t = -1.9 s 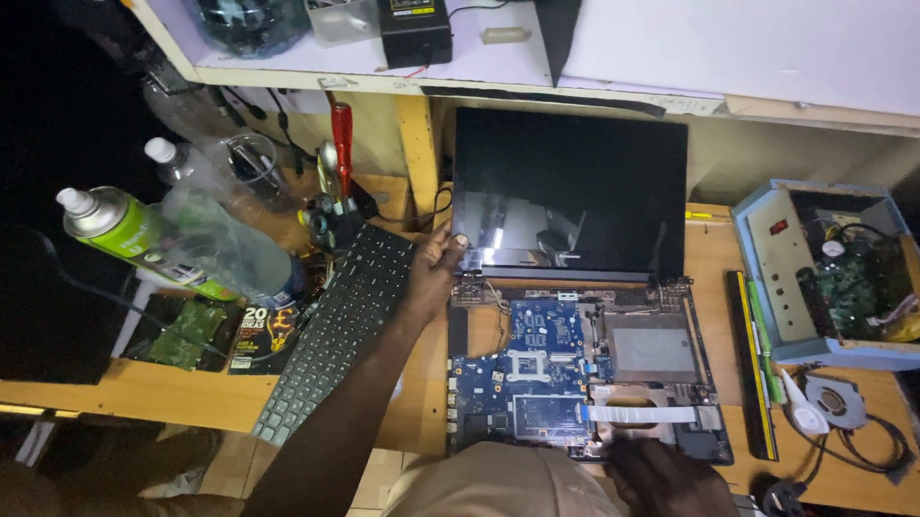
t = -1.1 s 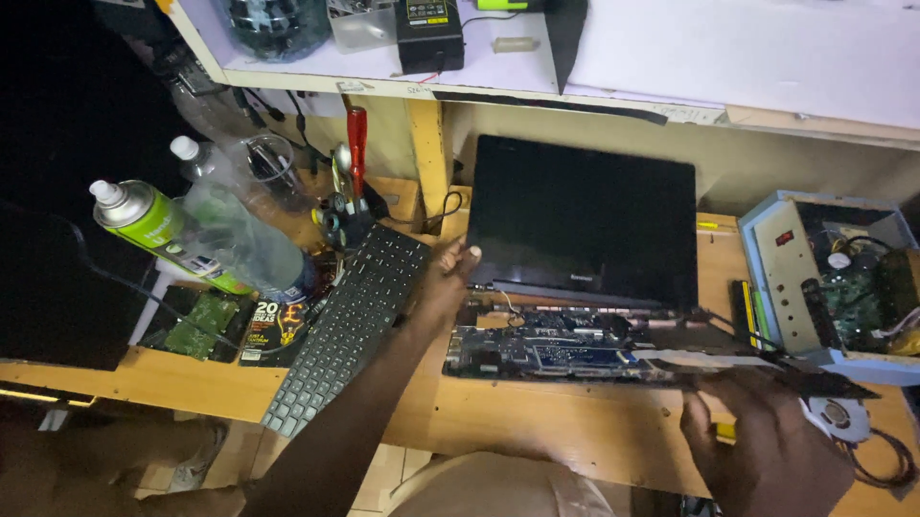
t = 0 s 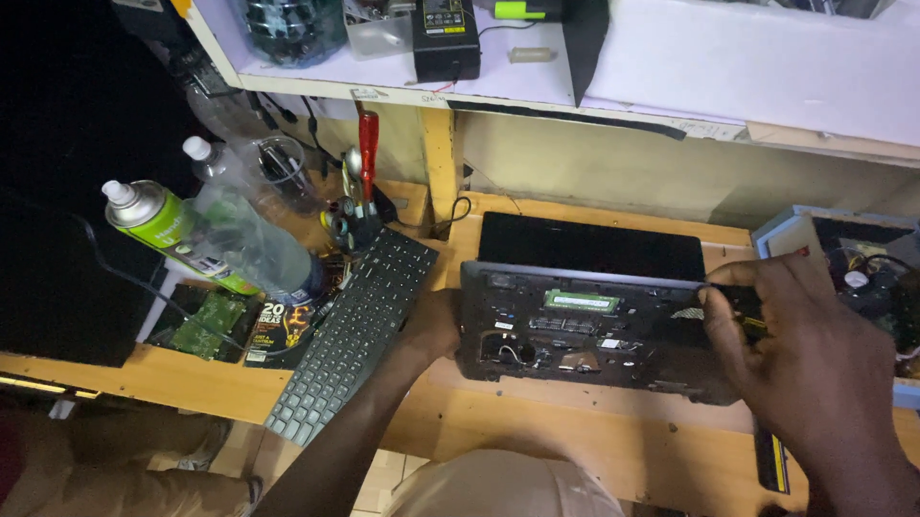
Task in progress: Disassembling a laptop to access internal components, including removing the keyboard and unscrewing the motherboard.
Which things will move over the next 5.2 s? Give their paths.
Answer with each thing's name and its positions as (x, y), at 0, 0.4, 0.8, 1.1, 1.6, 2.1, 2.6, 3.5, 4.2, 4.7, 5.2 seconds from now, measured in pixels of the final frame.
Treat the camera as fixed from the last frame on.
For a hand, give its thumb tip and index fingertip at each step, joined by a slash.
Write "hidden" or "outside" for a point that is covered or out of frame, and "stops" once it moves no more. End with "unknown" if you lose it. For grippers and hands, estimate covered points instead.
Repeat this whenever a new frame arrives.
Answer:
black partly disassembled laptop: (597, 327) (601, 320) (606, 308) (603, 299) (595, 304) stops
yellow and black screwdriver: (747, 319) (741, 303) (698, 244) (659, 227) hidden hidden hidden hidden hidden hidden hidden
left hand: (468, 317)/(473, 325) (470, 320)/(474, 328) (495, 305)/(505, 301) (496, 293)/(503, 301) (497, 289)/(503, 296) (496, 289)/(510, 292) (499, 292)/(510, 295) stops
right hand: (716, 303)/(729, 284) (709, 287)/(718, 272) (678, 239)/(678, 231) (645, 222)/(646, 214) (545, 343)/(548, 326) (537, 344)/(543, 337) (538, 343)/(543, 328) (547, 343)/(546, 339) (547, 338)/(545, 327) (543, 344)/(544, 337) (540, 350)/(543, 335)

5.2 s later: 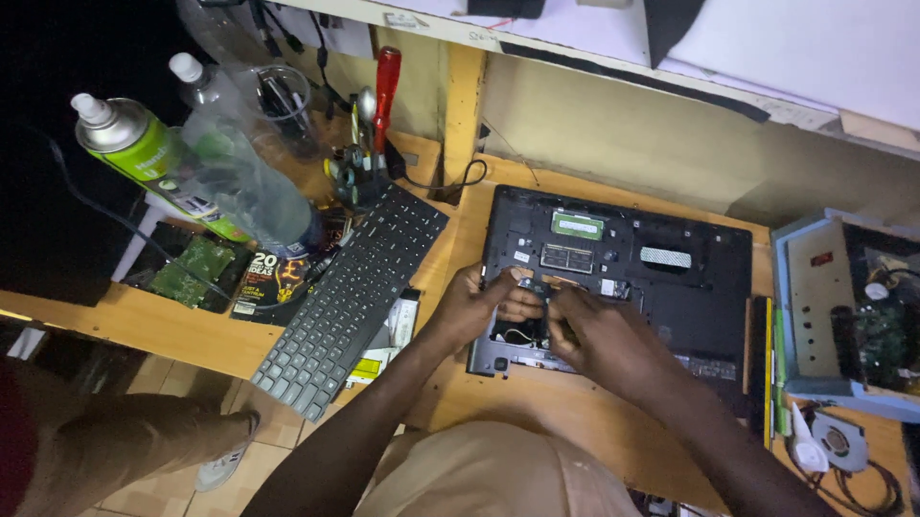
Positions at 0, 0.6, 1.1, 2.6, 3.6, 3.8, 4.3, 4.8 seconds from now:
black partly disassembled laptop: (612, 297) (614, 297) (611, 296) (617, 298) (627, 302) (625, 302) (628, 300) (633, 301)
right hand: (553, 335)/(557, 320) (551, 353)/(557, 319) (550, 362)/(556, 334) (539, 336)/(543, 332) (521, 349)/(539, 346) (532, 344)/(532, 350) (556, 408)/(536, 389) (692, 383)/(658, 414)

